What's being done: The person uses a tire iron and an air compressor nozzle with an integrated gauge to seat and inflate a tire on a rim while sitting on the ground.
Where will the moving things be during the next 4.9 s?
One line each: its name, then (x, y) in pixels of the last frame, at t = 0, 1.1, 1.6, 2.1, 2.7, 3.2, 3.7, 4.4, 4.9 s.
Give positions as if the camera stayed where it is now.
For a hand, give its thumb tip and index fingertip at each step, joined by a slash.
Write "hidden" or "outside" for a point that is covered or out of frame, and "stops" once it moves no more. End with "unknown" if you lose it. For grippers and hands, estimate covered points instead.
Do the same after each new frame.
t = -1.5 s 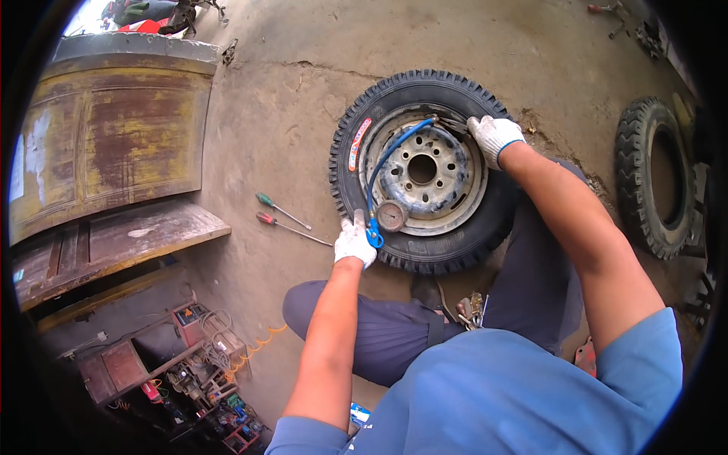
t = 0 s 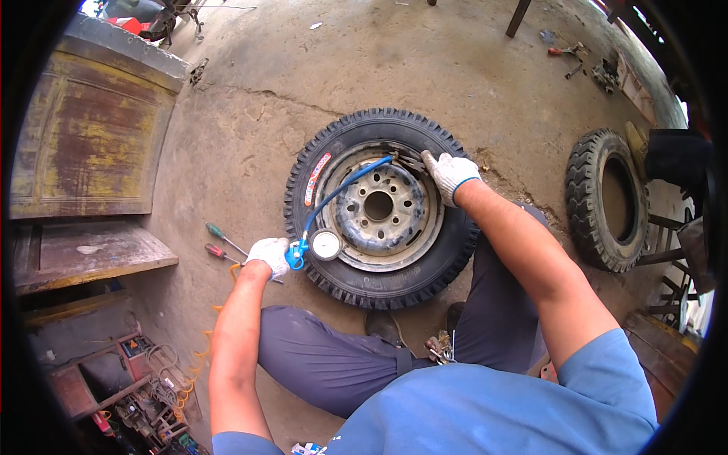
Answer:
blue tire inflator with gauge and hose: (309, 247) (309, 246) (308, 247) (306, 246) (308, 242) (306, 241) (305, 244) (306, 248) (306, 223)
needle-nose pliers: (416, 165) (464, 126) (447, 137) (448, 137) (444, 140) (436, 142) (482, 107) (430, 176) (421, 174)
left hand: (287, 258)/(281, 251) (290, 258)/(283, 252) (287, 258)/(282, 251) (287, 258)/(283, 252) (291, 256)/(283, 252) (288, 260)/(283, 252) (297, 259)/(286, 255) (301, 240)/(292, 230) (388, 160)/(380, 158)
right hand: (448, 190)/(429, 152) (464, 142)/(473, 145) (454, 151)/(462, 150) (455, 150)/(462, 148) (452, 151)/(457, 147) (454, 153)/(436, 140) (483, 121)/(470, 100) (441, 208)/(438, 203) (445, 212)/(435, 207)

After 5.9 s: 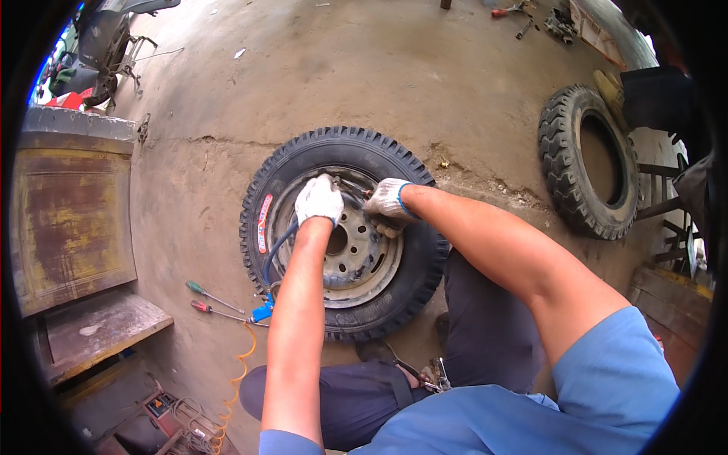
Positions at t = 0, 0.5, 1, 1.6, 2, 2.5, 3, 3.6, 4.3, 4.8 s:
left hand: (335, 187)/(328, 185) (333, 190)/(328, 191) (336, 186)/(330, 182) (342, 177)/(335, 178) (336, 181)/(330, 184) (329, 191)/(322, 191) (337, 190)/(331, 193) (262, 227)/(257, 213) (273, 309)/(266, 306) (276, 311)/(269, 308)
right hand: (364, 214)/(366, 217) (366, 218)/(365, 219) (377, 205)/(371, 210) (375, 211)/(371, 209) (360, 205)/(367, 218) (356, 201)/(368, 220) (366, 207)/(375, 216) (371, 201)/(376, 214) stops

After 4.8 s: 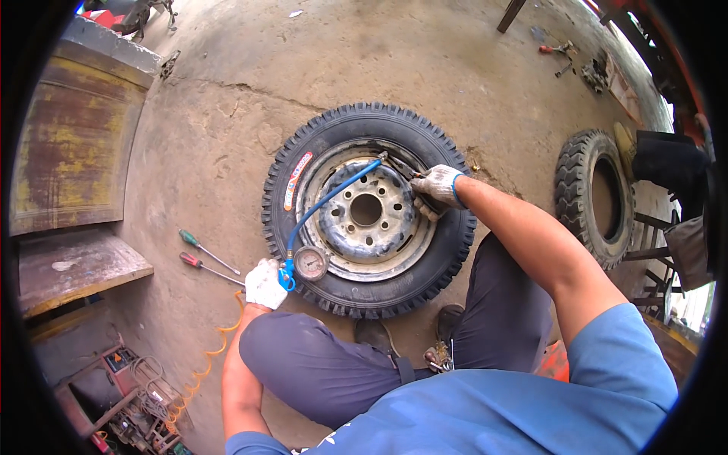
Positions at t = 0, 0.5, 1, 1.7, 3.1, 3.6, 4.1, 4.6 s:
blue tire inflator with gauge and hose: (295, 265) (298, 264) (297, 266) (296, 266) (296, 265) (296, 266) (295, 266) (312, 278)

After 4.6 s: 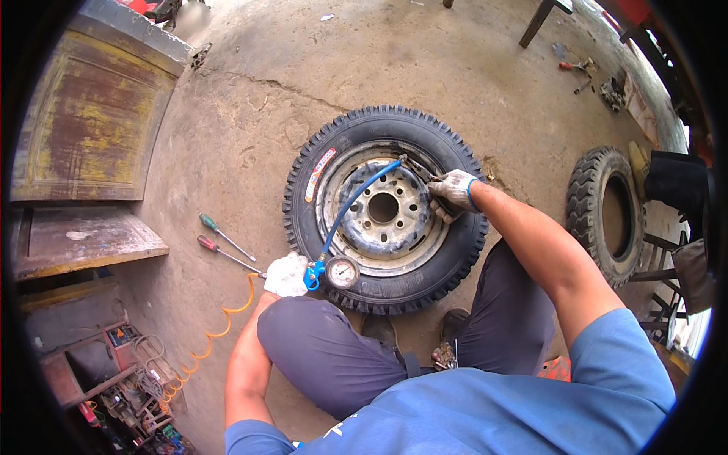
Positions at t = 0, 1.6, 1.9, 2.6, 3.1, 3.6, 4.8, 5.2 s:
blue tire inflator with gauge and hose: (324, 270) (330, 273) (312, 269) (301, 288) (298, 279) (302, 284) (327, 275) (333, 276)
needle-nose pliers: (425, 174) (426, 171) (435, 171) (408, 180) (422, 174) stops
left hand: (304, 272)/(300, 267) (389, 182)/(376, 167) (413, 164)/(405, 162) (396, 169)/(387, 165) (401, 166)/(390, 170) (401, 173)/(392, 173) (312, 283)/(302, 269) (317, 281)/(308, 281)
right hand: (427, 185)/(430, 198) (426, 189)/(428, 195) (437, 208)/(435, 204) (413, 200)/(419, 200) (425, 195)/(431, 196) (425, 198)/(424, 206) (431, 187)/(435, 196) (433, 189)/(434, 198)

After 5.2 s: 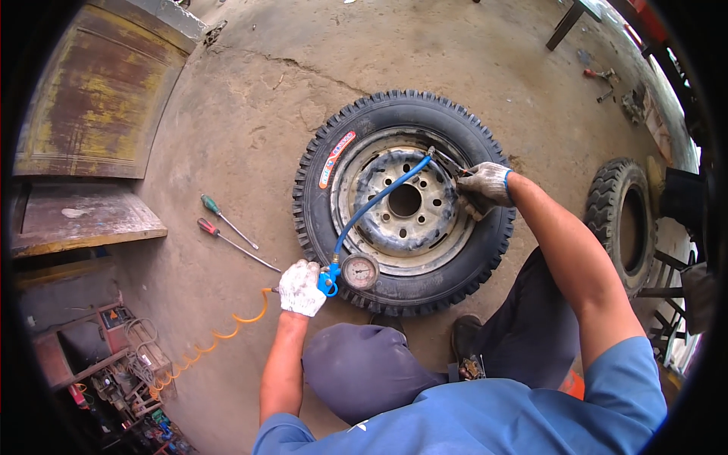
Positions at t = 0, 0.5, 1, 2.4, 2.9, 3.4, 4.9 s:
blue tire inflator with gauge and hose: (342, 271) (343, 272) (343, 271) (341, 275) (348, 278) (380, 282) (369, 280)
needle-nose pliers: (453, 168) (453, 166) (455, 167) (516, 174) (506, 248) hidden hidden
left hand: (325, 276)/(315, 275) (327, 273)/(318, 276) (327, 274)/(318, 276) (325, 277)/(317, 276) (330, 282)/(319, 278) (344, 284)/(341, 268) (339, 284)/(337, 276)
right hand: (458, 184)/(459, 194) (456, 183)/(459, 194) (456, 184)/(459, 196) (520, 181)/(526, 197) (444, 152)/(449, 176) (453, 189)/(455, 172) (438, 171)/(440, 174)

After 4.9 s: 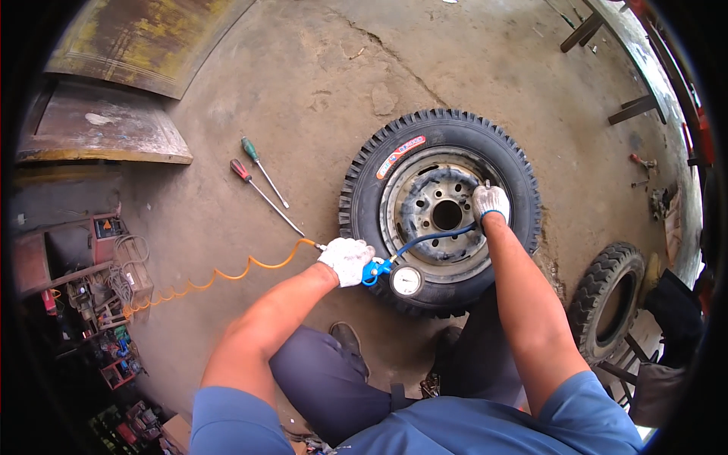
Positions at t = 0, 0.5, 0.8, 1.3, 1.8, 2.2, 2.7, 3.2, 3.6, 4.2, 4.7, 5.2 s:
blue tire inflator with gauge and hose: (390, 270) (395, 263) stops
right hand: (481, 195)/(481, 197) (487, 196)/(487, 191) stops

